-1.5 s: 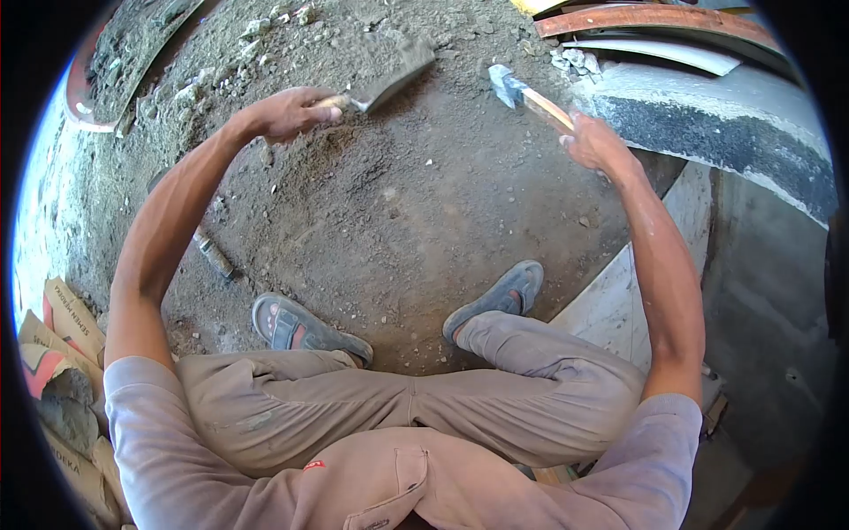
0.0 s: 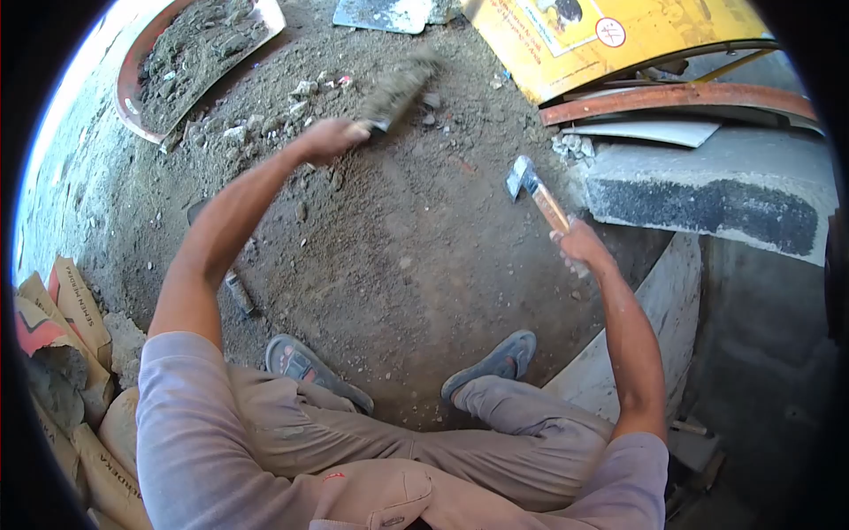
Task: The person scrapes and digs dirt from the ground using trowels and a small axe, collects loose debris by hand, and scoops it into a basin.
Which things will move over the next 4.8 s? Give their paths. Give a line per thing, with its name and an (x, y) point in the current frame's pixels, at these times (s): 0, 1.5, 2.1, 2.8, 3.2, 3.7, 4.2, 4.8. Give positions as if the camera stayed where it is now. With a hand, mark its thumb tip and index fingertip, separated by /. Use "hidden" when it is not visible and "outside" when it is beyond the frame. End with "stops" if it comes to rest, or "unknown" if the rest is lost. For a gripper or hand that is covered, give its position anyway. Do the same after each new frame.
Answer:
pointed trowel with wooden handle: (390, 109) (329, 130) (370, 101) (406, 101) (331, 106) (343, 162) (344, 125) (473, 73)
small axe with wooden handle: (544, 203) (537, 193) (537, 193) (537, 191) (530, 186) (505, 204) (451, 191) (451, 191)
left hand: (366, 135)/(355, 141) (294, 138)/(284, 148) (352, 115)/(348, 124) (374, 112)/(363, 119) (320, 118)/(310, 137) (316, 198)/(318, 212) (273, 255)/(273, 218) (207, 237)/(210, 227)
right hand: (554, 234)/(561, 231) (552, 229)/(564, 220) (553, 226)/(565, 219) (552, 226)/(566, 214) (547, 221)/(559, 211) (513, 243)/(527, 239) (327, 161)/(340, 163) (451, 87)/(458, 93)

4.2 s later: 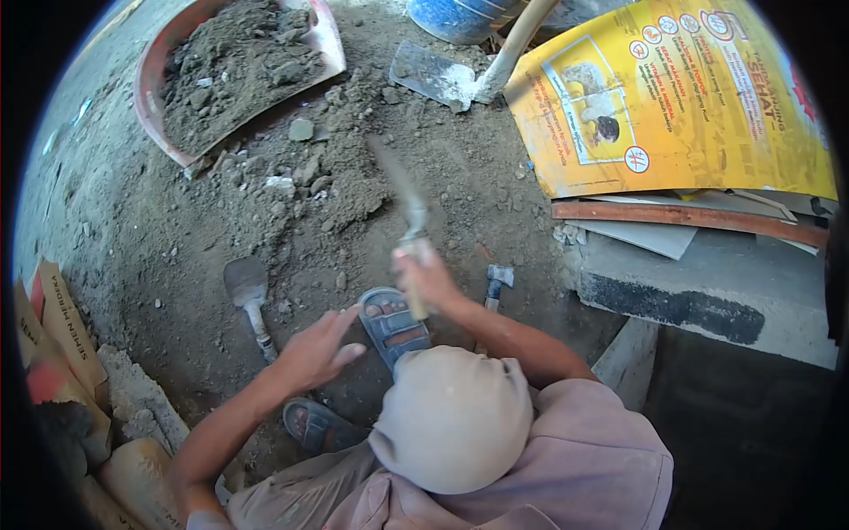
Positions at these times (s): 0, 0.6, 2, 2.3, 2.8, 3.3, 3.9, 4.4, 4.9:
pointed trowel with wooden handle: (415, 219) (517, 175) (409, 131) (459, 143) (427, 117) (395, 76) (444, 126) (367, 218) (290, 115)
left hand: (355, 347)/(349, 307) (273, 315)/(269, 300) (258, 326)/(251, 316) (235, 332)/(229, 319) (250, 319)/(245, 302) (234, 321)/(230, 310) (223, 170)/(199, 176) (292, 173)/(268, 168) (226, 86)/(222, 93)
right hand: (397, 253)/(404, 254) (496, 186)/(499, 190) (410, 131)/(399, 144) (448, 158)/(459, 152) (424, 127)/(433, 122) (395, 96)/(397, 93) (439, 145)/(445, 139) (361, 236)/(367, 229) (285, 134)/(289, 138)

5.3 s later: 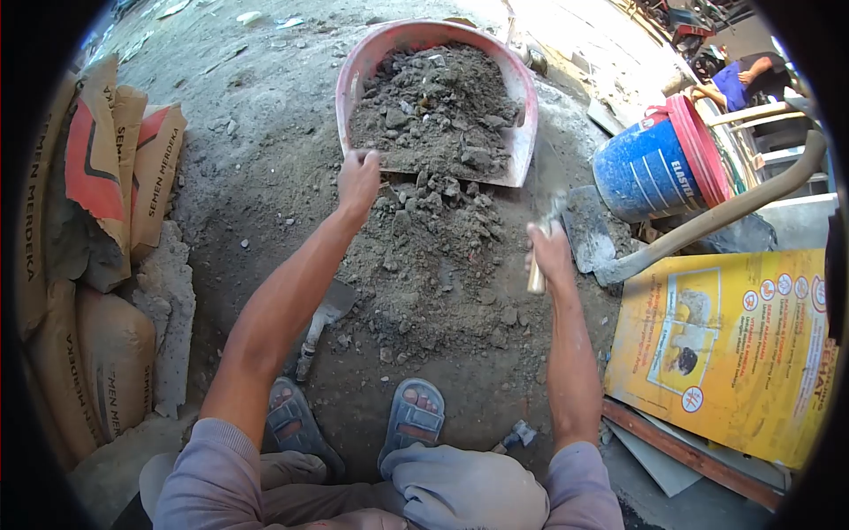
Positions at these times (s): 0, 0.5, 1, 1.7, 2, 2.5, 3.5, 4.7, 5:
pointed trowel with wooden handle: (548, 223) (531, 240) (521, 230) (456, 201) (515, 263) (474, 304) (538, 199) (466, 351) (444, 340)
left hand: (378, 154)/(371, 154) (370, 167)/(345, 157) (413, 190)/(387, 175) (422, 194)/(399, 178) (400, 245)/(399, 215) (450, 259)/(430, 235) (403, 148)/(390, 145) (443, 296)/(424, 269) (443, 295)/(430, 274)
right hand: (531, 228)/(538, 228) (514, 256)/(528, 250) (515, 259)/(523, 247) (478, 235)/(477, 224) (510, 286)/(509, 270) (459, 337)/(464, 330) (523, 224)/(527, 221) (440, 375)/(454, 368) (421, 367)/(425, 361)

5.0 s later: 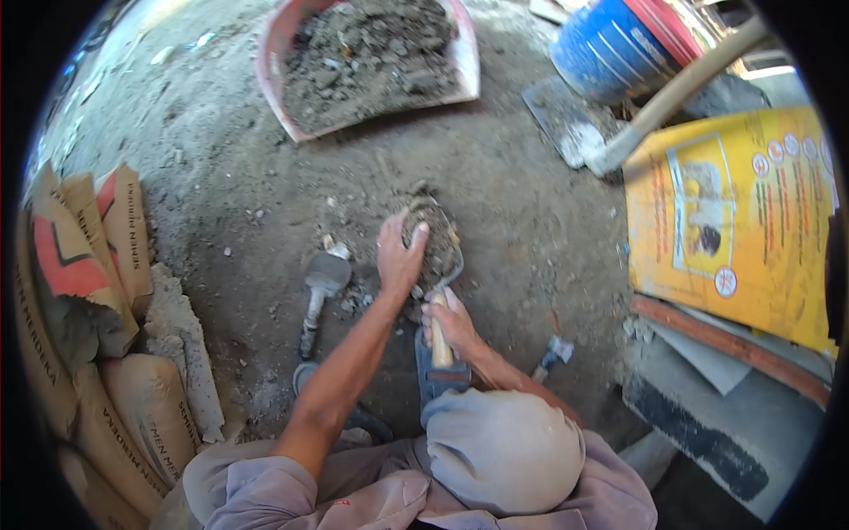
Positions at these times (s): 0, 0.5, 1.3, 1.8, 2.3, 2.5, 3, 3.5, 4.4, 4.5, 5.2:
pointed trowel with wooden handle: (447, 274) (387, 45) (489, 302) (492, 308) (441, 228) (521, 254) (466, 260) stops
small axe with wooden handle: (545, 367) (545, 367) (545, 367) (545, 367) (545, 367) (545, 367) (538, 377) (684, 306) (580, 281) (606, 285) (596, 252)
rounded trowel with grey handle: (318, 295) (318, 295) (320, 295) (255, 265) (243, 265) stops
left hand: (424, 229)/(405, 212) (315, 17)/(291, 30) (322, 331)/(305, 313) (273, 296)/(259, 298) (304, 290)/(289, 273) (305, 284)/(294, 267) (301, 277)/(293, 268) (310, 278)/(300, 274) (302, 273)/(296, 269) (308, 265)/(300, 260) (317, 259)/(310, 252)
right hand: (425, 309)/(428, 301) (364, 55)/(368, 64) (477, 336)/(494, 321) (482, 339)/(499, 328) (448, 274)/(458, 249) (507, 288)/(520, 274) (528, 368)/(550, 368) (675, 296)/(673, 290) (574, 273)/(580, 279) (602, 276)/(604, 280) (587, 247)/(590, 245)

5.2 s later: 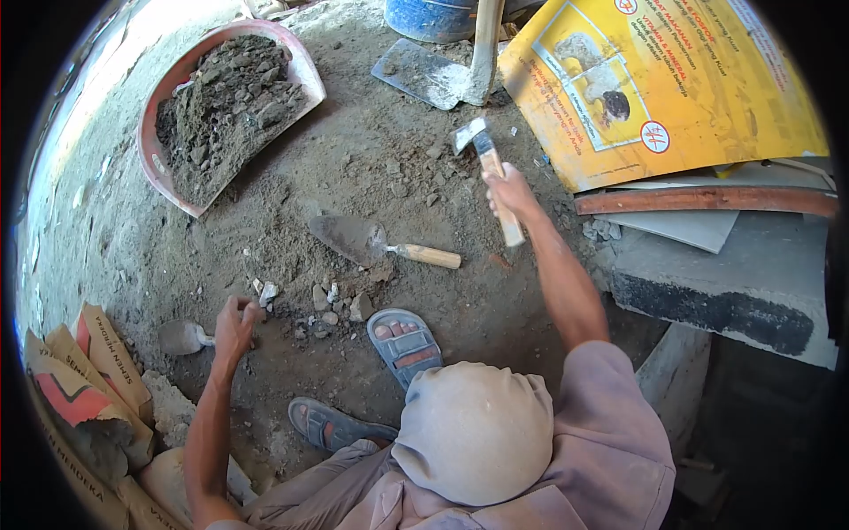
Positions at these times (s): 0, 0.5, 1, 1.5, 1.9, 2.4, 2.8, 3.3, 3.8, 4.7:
small axe with wooden handle: (494, 175) (564, 207) (486, 231) (522, 214) (522, 221) (501, 231) (500, 245) (470, 236) (452, 226) (463, 243)
right hand: (484, 175)/(491, 172) (544, 203)/(551, 205) (478, 236)/(488, 234) (516, 215)/(518, 218) (507, 239)/(515, 234) (482, 250)/(492, 240) (479, 245)/(483, 235) (478, 249)/(484, 241) (454, 228)/(463, 232) (476, 269)/(482, 258)

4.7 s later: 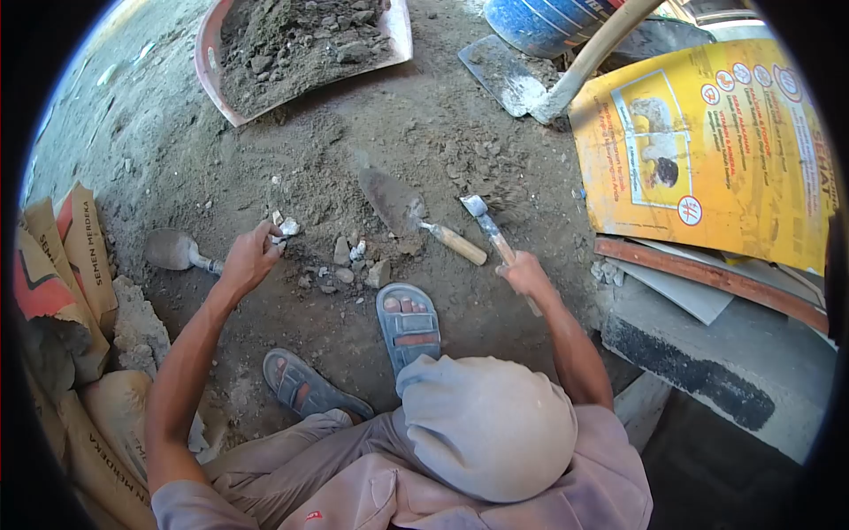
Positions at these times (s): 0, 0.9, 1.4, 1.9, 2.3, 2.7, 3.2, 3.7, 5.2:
small axe with wooden handle: (500, 244) (492, 214) (501, 266) (552, 237) (557, 231) (563, 267) (530, 287) stops
left hand: (275, 249)/(274, 239) (295, 239)/(292, 230) (295, 247)/(289, 241) (294, 242)/(289, 237) (286, 247)/(281, 240) (299, 241)/(296, 234) (278, 228)/(286, 235) unknown
right hand: (502, 272)/(508, 263) (488, 244)/(492, 233) (503, 290)/(510, 279) (543, 238)/(543, 246) (549, 235)/(552, 236) (543, 270)/(544, 275) (571, 255)/(570, 243) (700, 381)/(709, 342) (396, 470)/(388, 459)

